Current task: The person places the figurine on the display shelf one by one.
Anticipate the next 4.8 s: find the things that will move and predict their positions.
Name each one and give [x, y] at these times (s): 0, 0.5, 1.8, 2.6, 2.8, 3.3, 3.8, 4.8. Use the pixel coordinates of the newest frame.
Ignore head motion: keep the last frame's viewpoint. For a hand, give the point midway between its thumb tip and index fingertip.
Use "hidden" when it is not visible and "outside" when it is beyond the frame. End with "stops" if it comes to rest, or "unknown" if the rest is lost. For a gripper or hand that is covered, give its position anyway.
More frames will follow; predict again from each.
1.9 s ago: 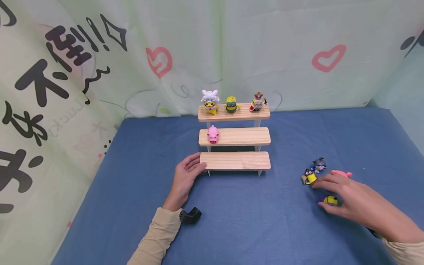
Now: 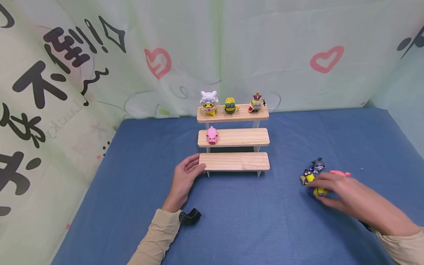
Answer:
yellow minion figurine with blue cape: [320, 191] [310, 185] [286, 167] [272, 156] [268, 153] [259, 147] [251, 140] [237, 133]
right hand: [315, 193] [307, 186] [284, 169] [271, 158] [268, 155] [259, 149] [252, 143] [238, 136]

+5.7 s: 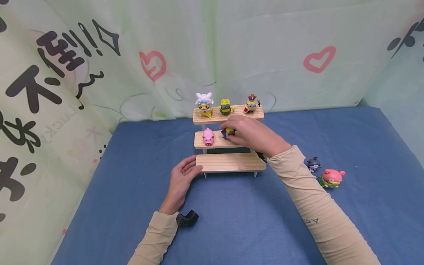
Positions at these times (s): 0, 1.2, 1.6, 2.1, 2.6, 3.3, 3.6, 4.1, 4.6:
right hand: [230, 135] [234, 134] [242, 134] [253, 137] [263, 142] [276, 149] [279, 153] [286, 159] [294, 166]

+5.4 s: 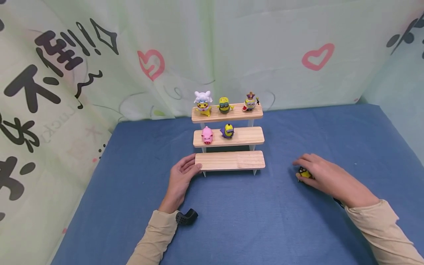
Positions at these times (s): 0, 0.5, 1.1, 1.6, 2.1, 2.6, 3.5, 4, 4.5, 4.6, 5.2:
yellow minion figurine in brown outfit: [305, 174] [305, 175] [305, 174] [305, 177] [304, 179] [304, 178] [295, 168] [288, 159] [277, 150] [275, 149] [263, 139]
right hand: [298, 172] [302, 177] [302, 177] [302, 178] [301, 182] [300, 182] [292, 171] [285, 164] [275, 155] [273, 154] [263, 145]

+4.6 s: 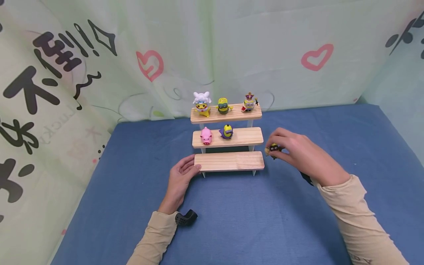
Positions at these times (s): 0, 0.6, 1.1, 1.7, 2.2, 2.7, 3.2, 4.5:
yellow minion figurine in brown outfit: [274, 149] [262, 139] [255, 133] [250, 129] stops
right hand: [272, 154] [262, 145] [255, 137] [250, 132] [248, 132] [248, 134] [248, 134] [269, 139]

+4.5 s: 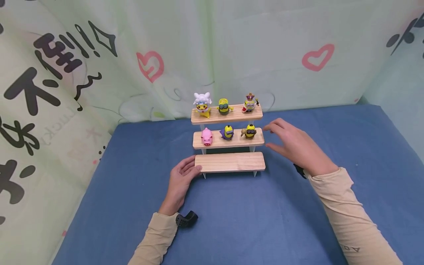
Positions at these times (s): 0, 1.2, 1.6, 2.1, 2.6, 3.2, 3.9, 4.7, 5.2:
pink-hooded figurine with green base: [330, 177] [330, 177] [330, 177] [330, 177] [330, 177] [331, 178] [331, 176] [319, 172] [305, 168]
right hand: [270, 140] [297, 156] [304, 161] [312, 167] [322, 171] [325, 178] [325, 177] [315, 172] [303, 171]

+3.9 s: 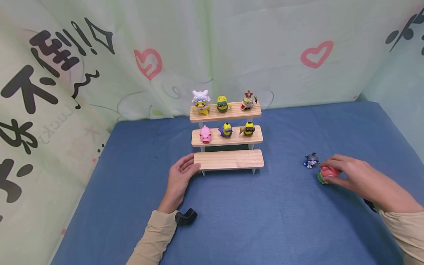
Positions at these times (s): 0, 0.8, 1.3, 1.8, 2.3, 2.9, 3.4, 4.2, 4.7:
pink-hooded figurine with green base: [328, 174] [317, 170] [303, 165] [288, 158] [274, 152] [256, 151] [243, 152] [227, 155] [223, 154]
right hand: [324, 175] [314, 169] [301, 169] [287, 162] [274, 156] [259, 155] [244, 154] [228, 156] [224, 155]

